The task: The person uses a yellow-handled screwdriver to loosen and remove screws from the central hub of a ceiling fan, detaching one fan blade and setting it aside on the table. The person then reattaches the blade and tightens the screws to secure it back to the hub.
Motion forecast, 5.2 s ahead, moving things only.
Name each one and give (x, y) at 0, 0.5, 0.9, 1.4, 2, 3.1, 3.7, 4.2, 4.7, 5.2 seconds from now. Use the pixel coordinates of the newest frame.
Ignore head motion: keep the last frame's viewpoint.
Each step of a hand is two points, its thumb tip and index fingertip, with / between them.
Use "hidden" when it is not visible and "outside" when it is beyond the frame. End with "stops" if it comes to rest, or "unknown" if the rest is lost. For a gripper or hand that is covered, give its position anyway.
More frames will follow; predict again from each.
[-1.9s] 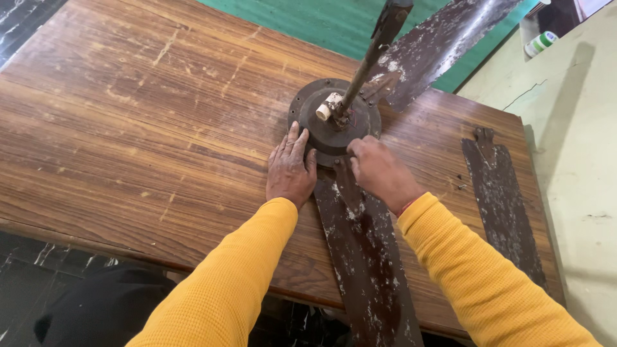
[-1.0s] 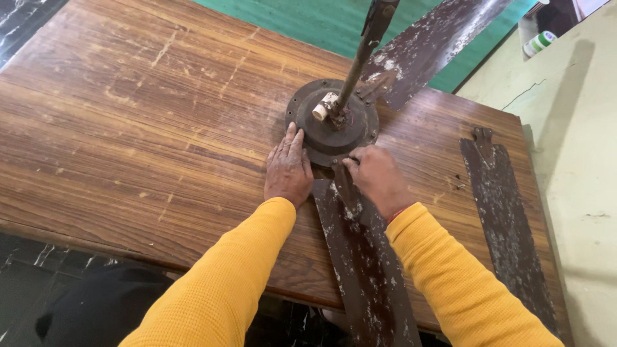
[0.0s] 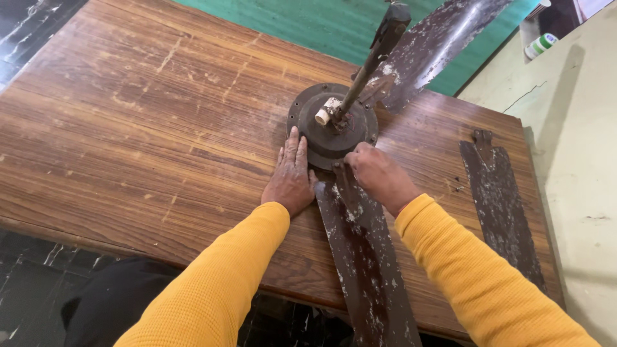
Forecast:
small dark screw: (347, 160) (348, 159) (347, 159) (348, 160) (348, 160) (347, 159) (349, 160) (409, 188) (457, 214) (462, 197)
right hand: (356, 163)/(352, 164) (348, 159)/(360, 165) (352, 165)/(351, 161) (349, 164)/(355, 163) (349, 162)/(357, 162) (357, 164)/(353, 161) (356, 162)/(356, 162) (409, 191)/(411, 188) (457, 217)/(458, 211) (460, 196)/(464, 196)

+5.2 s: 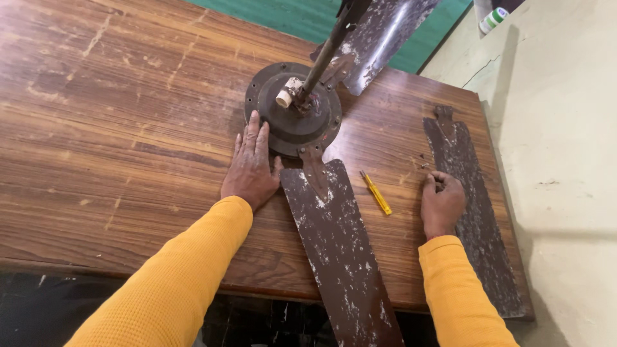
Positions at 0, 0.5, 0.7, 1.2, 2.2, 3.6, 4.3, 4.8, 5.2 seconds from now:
small dark screw: (303, 150) (303, 150) (303, 150) (303, 150) (305, 147) (305, 147) (305, 146) (305, 145) (394, 179)
right hand: (430, 175)/(433, 175) (425, 175)/(431, 174) (426, 176)/(434, 173) (376, 161)/(383, 167) (305, 150)/(307, 139) (300, 150)/(309, 146) (299, 150)/(311, 140) (309, 147)/(309, 143) (391, 182)/(395, 172)

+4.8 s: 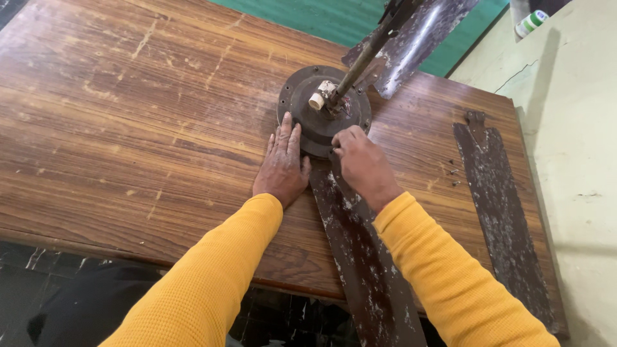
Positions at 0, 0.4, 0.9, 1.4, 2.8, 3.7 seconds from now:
brown paint-flecked fan blade: (366, 255) (366, 255) (366, 255) (366, 255) (363, 247) (535, 219)
small dark screw: (335, 147) (421, 184) (457, 194) (450, 187) (452, 197) (452, 197)
right hand: (338, 149)/(338, 145) (418, 187)/(422, 177) (456, 194)/(462, 194) (450, 189)/(454, 187) (346, 307)/(374, 257) (487, 233)/(518, 216)

